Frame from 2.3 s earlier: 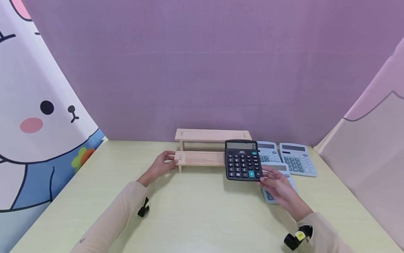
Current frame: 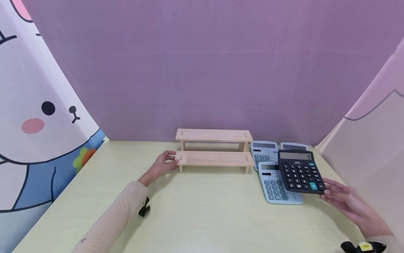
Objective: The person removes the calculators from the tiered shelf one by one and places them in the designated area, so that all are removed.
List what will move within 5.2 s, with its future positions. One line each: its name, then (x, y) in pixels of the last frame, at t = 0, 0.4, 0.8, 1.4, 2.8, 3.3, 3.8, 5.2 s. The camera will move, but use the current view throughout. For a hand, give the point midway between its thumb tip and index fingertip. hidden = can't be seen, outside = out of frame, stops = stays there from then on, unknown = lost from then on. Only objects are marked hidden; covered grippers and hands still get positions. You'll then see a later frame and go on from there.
black calculator: (300, 171) (308, 175) (314, 178) (316, 180) (315, 182) hidden hidden (315, 183)
right hand: (324, 188) (333, 192) (340, 194) stops

